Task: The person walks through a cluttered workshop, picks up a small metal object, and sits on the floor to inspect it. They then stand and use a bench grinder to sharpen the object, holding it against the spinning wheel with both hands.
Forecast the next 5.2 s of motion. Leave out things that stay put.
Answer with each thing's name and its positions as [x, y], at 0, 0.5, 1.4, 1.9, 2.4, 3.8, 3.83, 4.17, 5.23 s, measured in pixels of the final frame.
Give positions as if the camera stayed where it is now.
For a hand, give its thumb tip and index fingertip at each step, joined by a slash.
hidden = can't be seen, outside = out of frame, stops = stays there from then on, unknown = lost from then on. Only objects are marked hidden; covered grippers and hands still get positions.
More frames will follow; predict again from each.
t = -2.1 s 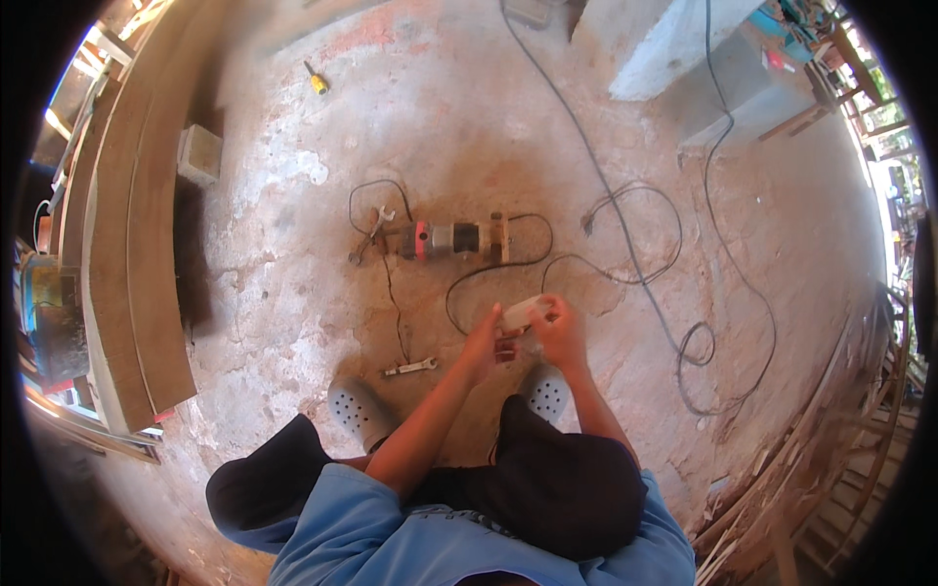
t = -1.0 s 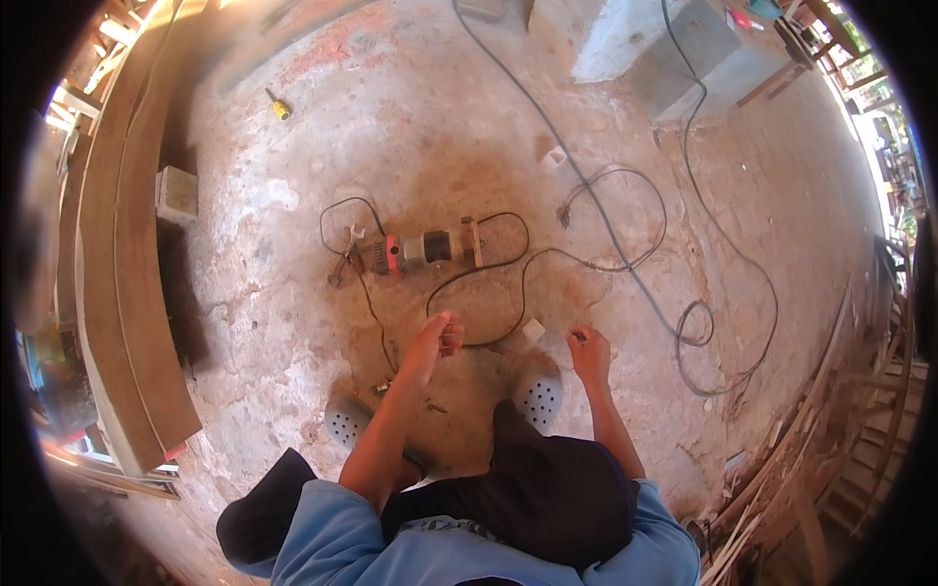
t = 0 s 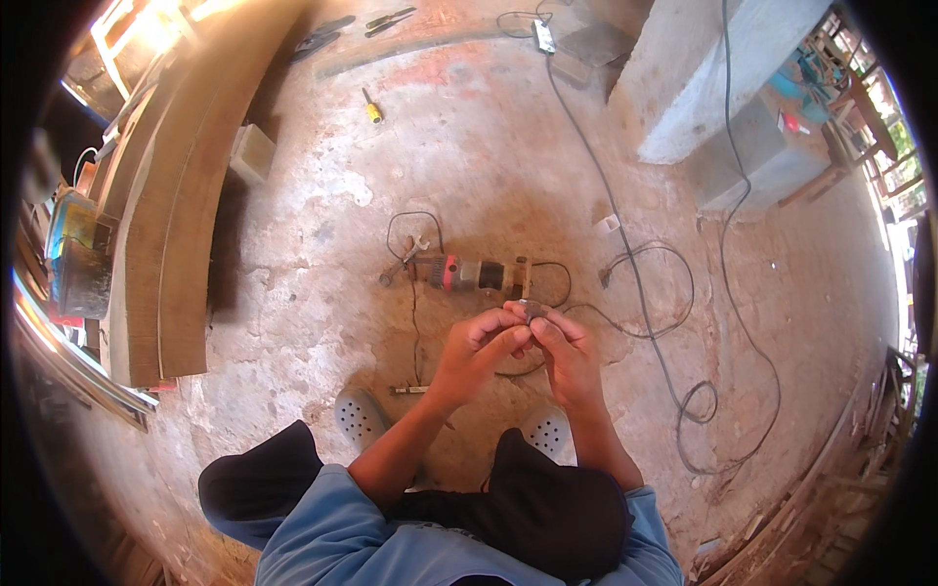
small metal router bit: [531, 312] [527, 297] [497, 267] hidden hidden hidden hidden hidden hidden
left hand: [521, 331]/[529, 331] [518, 316]/[528, 317] [483, 285]/[513, 292] unknown
right hand: [538, 321]/[518, 308] [533, 307]/[515, 293] [499, 279]/[504, 276] unknown

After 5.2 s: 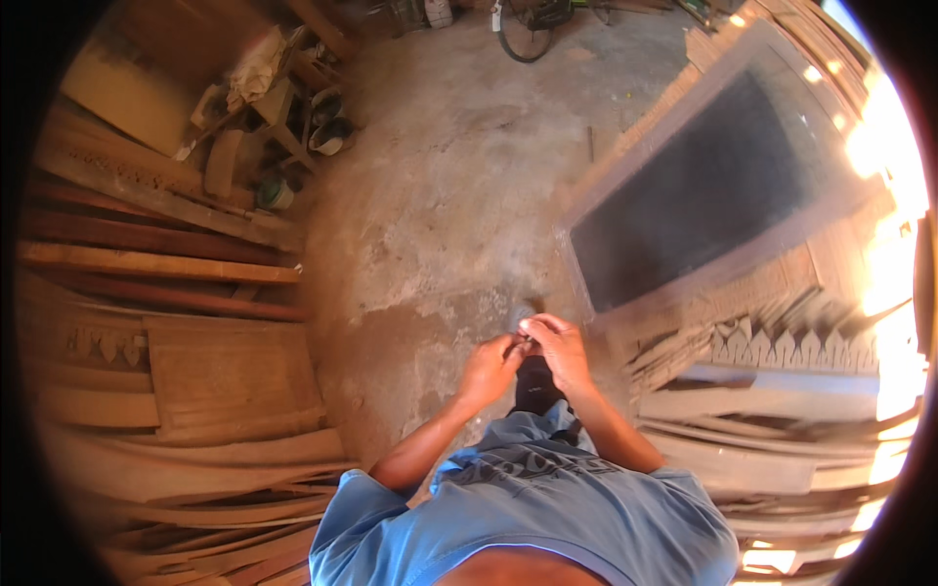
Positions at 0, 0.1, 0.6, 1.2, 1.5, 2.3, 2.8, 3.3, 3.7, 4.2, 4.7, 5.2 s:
small metal router bit: [525, 341] [509, 278] [443, 57] outside hidden hidden hidden outside [735, 16] hidden hidden hidden
left hand: [521, 346]/[521, 344] [509, 286]/[508, 286] [441, 59]/[450, 66] outside outside outside outside outside [734, 14]/[735, 15] [762, 65]/[763, 71] [763, 75]/[763, 76] [761, 67]/[761, 70]
right hand: [528, 322]/[522, 324] [508, 257]/[503, 265] [457, 40]/[448, 50] outside outside outside outside outside [737, 16]/[735, 18] [747, 36]/[747, 37] [750, 35]/[749, 35] [773, 64]/[768, 63]

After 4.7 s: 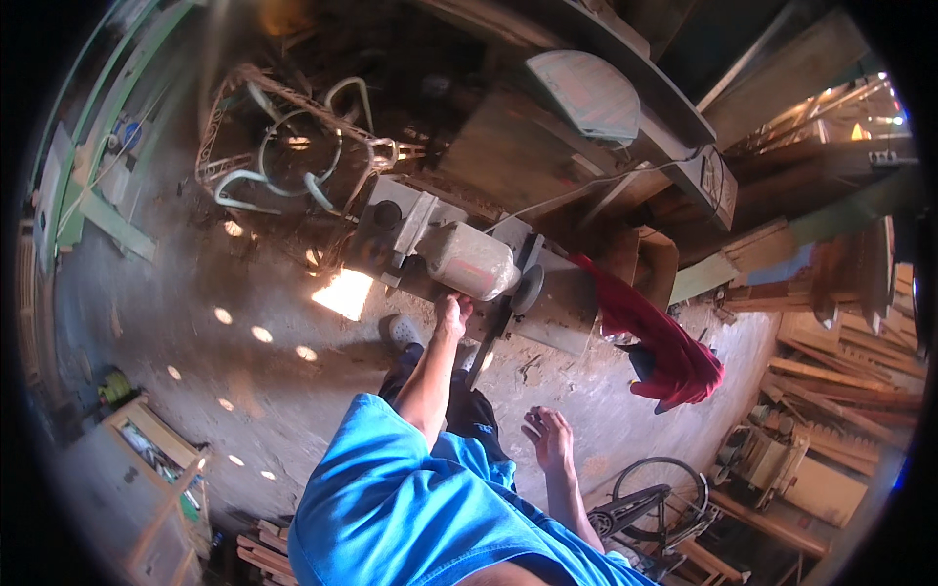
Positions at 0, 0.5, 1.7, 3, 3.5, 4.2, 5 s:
small metal router bit: hidden hidden [550, 353] [545, 369] [519, 359] [492, 335] [490, 328]
left hand: [454, 290]/[461, 288] [416, 312]/[417, 307] [541, 364]/[534, 361] [546, 366]/[538, 366] [512, 356]/[508, 351] [487, 332]/[484, 332] [482, 329]/[480, 328]
right hand: [547, 411]/[541, 410] [539, 286]/[543, 299] [572, 364]/[558, 350] [562, 364]/[542, 352] [536, 362]/[526, 361] [504, 336]/[497, 334] [504, 331]/[498, 329]

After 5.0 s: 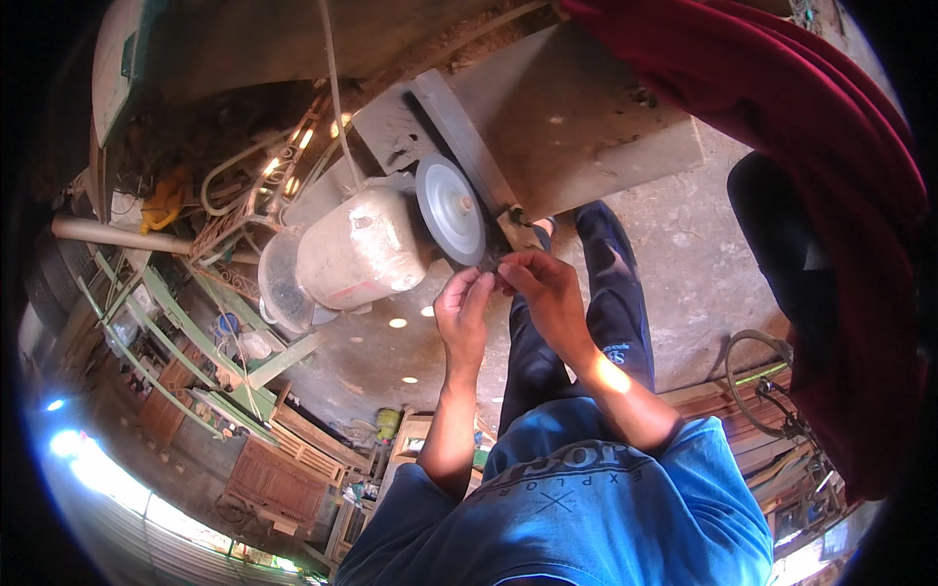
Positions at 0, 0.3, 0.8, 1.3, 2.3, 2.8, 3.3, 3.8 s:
left hand: [485, 279]/[490, 269] [484, 284]/[488, 274] [485, 282]/[489, 271] [481, 275]/[487, 267] [477, 269]/[484, 256] [476, 271]/[480, 256] stops

